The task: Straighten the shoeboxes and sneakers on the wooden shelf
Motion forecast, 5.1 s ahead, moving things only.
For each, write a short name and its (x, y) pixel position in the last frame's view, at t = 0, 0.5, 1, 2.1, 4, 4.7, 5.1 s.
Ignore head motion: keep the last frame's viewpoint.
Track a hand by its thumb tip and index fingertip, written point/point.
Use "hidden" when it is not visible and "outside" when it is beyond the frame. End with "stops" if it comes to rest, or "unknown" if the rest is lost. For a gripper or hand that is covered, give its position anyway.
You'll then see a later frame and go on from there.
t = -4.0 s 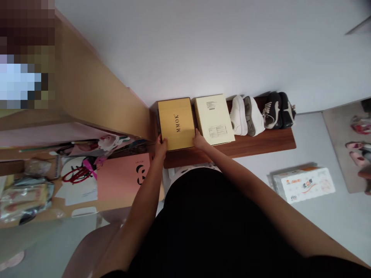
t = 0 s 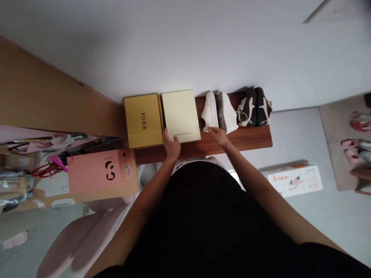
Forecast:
left hand: (175, 135)/(167, 128) (214, 128)/(210, 121) (217, 133)/(212, 126) (215, 129)/(215, 127) unknown
right hand: (209, 131)/(208, 129) (230, 132)/(232, 126) (227, 131)/(230, 128) (221, 129)/(220, 126) (257, 123)/(258, 119) (255, 125)/(254, 122) (219, 143)/(219, 142)

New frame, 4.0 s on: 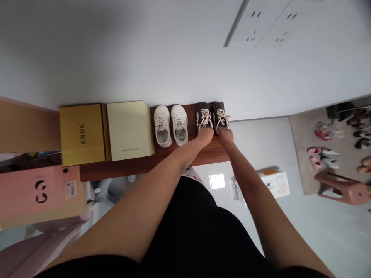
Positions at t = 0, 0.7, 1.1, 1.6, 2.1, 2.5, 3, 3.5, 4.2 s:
yellow MMOK shoebox: (83, 134) (83, 134) (83, 134) (84, 135) (46, 146) (73, 139) (93, 134) (89, 137) (89, 134)
cream shoebox: (130, 130) (130, 130) (130, 130) (130, 131) (117, 142) (128, 137) (136, 130) (132, 132) (131, 132)
right hand: (216, 137)/(217, 134) (209, 142)/(210, 138) (171, 161)/(172, 159) (138, 152)/(139, 156) (114, 167)/(126, 162) (125, 168)/(126, 167) (136, 167)/(133, 160) (135, 167)/(131, 162) (135, 165)/(128, 164)

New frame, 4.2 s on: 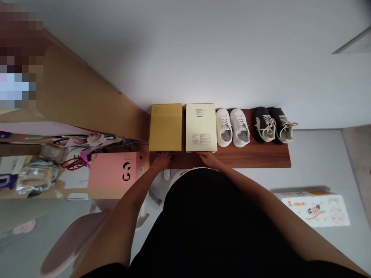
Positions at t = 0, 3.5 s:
left hand: (171, 162)/(175, 155) (201, 159)/(201, 158)
right hand: (200, 157)/(194, 156) (238, 151)/(236, 149)

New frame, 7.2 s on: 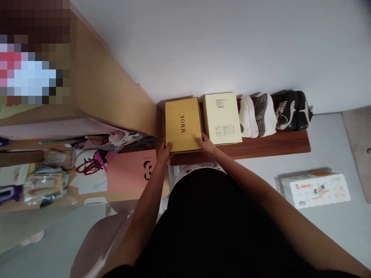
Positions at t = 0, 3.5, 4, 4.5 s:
left hand: (172, 141)/(170, 139) (215, 136)/(217, 137) (216, 141)/(208, 135) (214, 142)/(205, 135)
right hand: (195, 136)/(196, 134) (248, 130)/(247, 124) (241, 131)/(234, 129) (234, 131)/(230, 131)

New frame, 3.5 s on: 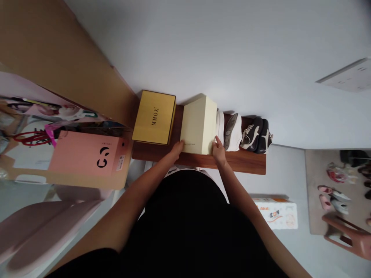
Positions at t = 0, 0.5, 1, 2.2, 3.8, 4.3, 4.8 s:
cream shoebox: (199, 125) (193, 127) (192, 126) stops
left hand: (183, 140)/(186, 142) (181, 145)/(176, 138) (180, 146)/(175, 137) unknown
right hand: (212, 141)/(215, 137) (204, 141)/(201, 138) (201, 140)/(199, 139) (228, 146)/(233, 147) (255, 150)/(258, 151) (260, 151)/(261, 148) (259, 150)/(259, 147)

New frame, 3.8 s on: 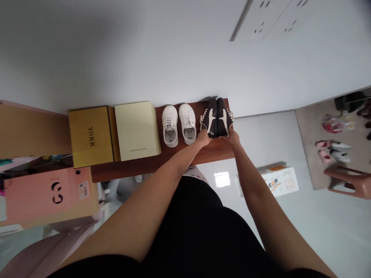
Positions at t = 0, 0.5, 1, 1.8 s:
black sneaker with cream laces: (209, 118) (210, 118) (208, 116) (201, 123)
black sneaker with cream laces: (224, 117) (226, 115) (224, 115) (215, 123)
left hand: (212, 140)/(208, 134) (215, 139)/(216, 136) (215, 135)/(216, 132) (123, 168)/(123, 176)
right hand: (220, 135)/(225, 135) (224, 135)/(225, 132) (223, 135)/(224, 131) (164, 171)/(164, 166)

